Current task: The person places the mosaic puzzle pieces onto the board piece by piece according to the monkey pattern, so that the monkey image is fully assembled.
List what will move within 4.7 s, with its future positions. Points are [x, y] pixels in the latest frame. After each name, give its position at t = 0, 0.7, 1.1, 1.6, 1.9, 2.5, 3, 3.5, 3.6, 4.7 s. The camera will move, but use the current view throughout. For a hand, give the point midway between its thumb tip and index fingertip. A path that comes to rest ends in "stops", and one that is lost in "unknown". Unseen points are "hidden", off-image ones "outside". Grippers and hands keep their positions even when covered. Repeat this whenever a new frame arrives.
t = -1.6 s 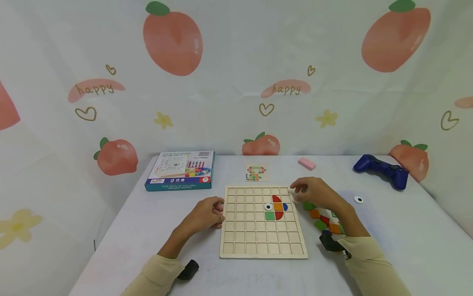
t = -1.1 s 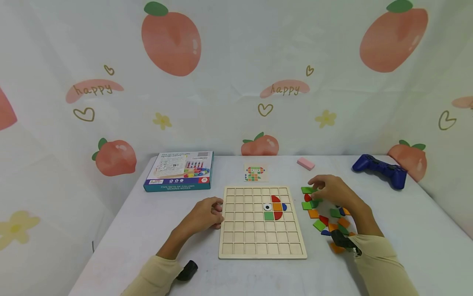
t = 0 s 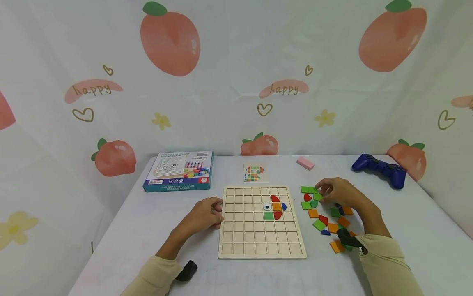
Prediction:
light green square tile: [318, 197] [309, 192] [294, 194] [278, 197] [272, 198] [267, 198] stops
right hand: [318, 197] [308, 194] [294, 195] [277, 198] [271, 199] [266, 199] [266, 198] [267, 198] [269, 196] [311, 190]

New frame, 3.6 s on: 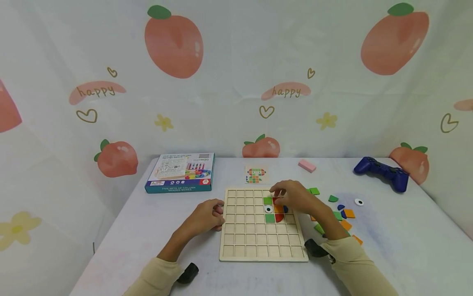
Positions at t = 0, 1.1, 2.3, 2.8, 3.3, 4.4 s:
light green square tile: [314, 192] [314, 192] [315, 193] [310, 193] [288, 193] [258, 200]
right hand: [271, 198] [312, 192] [315, 196] [308, 195] [287, 194] [256, 202]

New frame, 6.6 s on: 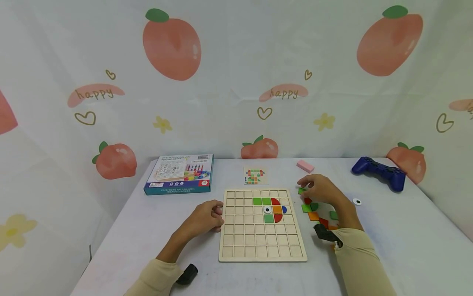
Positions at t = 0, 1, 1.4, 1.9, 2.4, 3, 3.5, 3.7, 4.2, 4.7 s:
light green square tile: [302, 192] [301, 190] [296, 190] [293, 189] [284, 185] [266, 193] [254, 198] [250, 199] stops
right hand: [298, 191] [299, 191] [294, 192] [292, 189] [282, 186] [264, 195] [251, 200] [246, 201] stops

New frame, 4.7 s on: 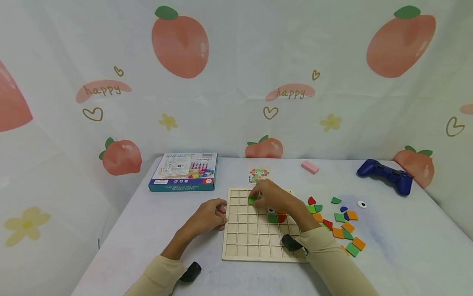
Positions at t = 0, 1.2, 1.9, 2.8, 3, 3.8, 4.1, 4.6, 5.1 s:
red quarter-circle tile: [312, 201] hidden [312, 201] [308, 198] [300, 197] [266, 197] [257, 198] [246, 199] [242, 200]
right hand: [249, 204] [290, 198] [305, 200] [306, 200] [298, 199] [264, 198] [255, 200] [244, 202] [239, 203]

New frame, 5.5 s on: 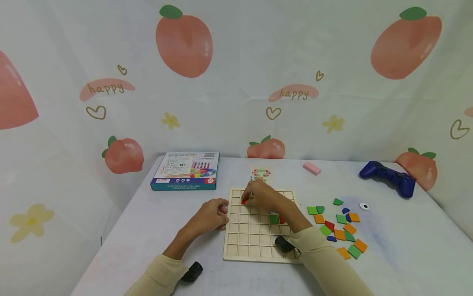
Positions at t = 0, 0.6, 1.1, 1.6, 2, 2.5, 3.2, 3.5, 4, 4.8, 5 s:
orange square tile: [355, 217] [355, 217] [355, 217] [355, 217] [355, 217] [355, 217] [355, 217] [345, 213] [317, 208] [273, 210] [265, 210]
right hand: [241, 205] [257, 203] [290, 203] [328, 209] [346, 213] [352, 218] [355, 219] [344, 217] [315, 212] [270, 214] [263, 213]

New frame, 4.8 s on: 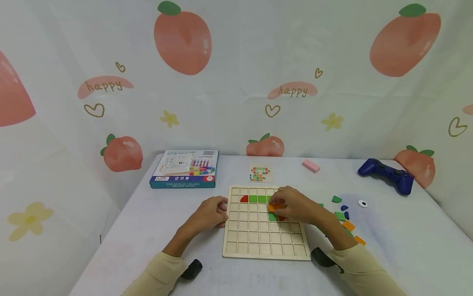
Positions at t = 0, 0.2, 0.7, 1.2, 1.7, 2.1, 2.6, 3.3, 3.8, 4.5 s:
orange square tile: [272, 208] [265, 207] [251, 207] [245, 207] stops
right hand: [269, 211] [262, 211] [248, 210] [241, 210] [241, 209] [241, 209] [253, 206] [297, 198] [318, 196] [339, 201]

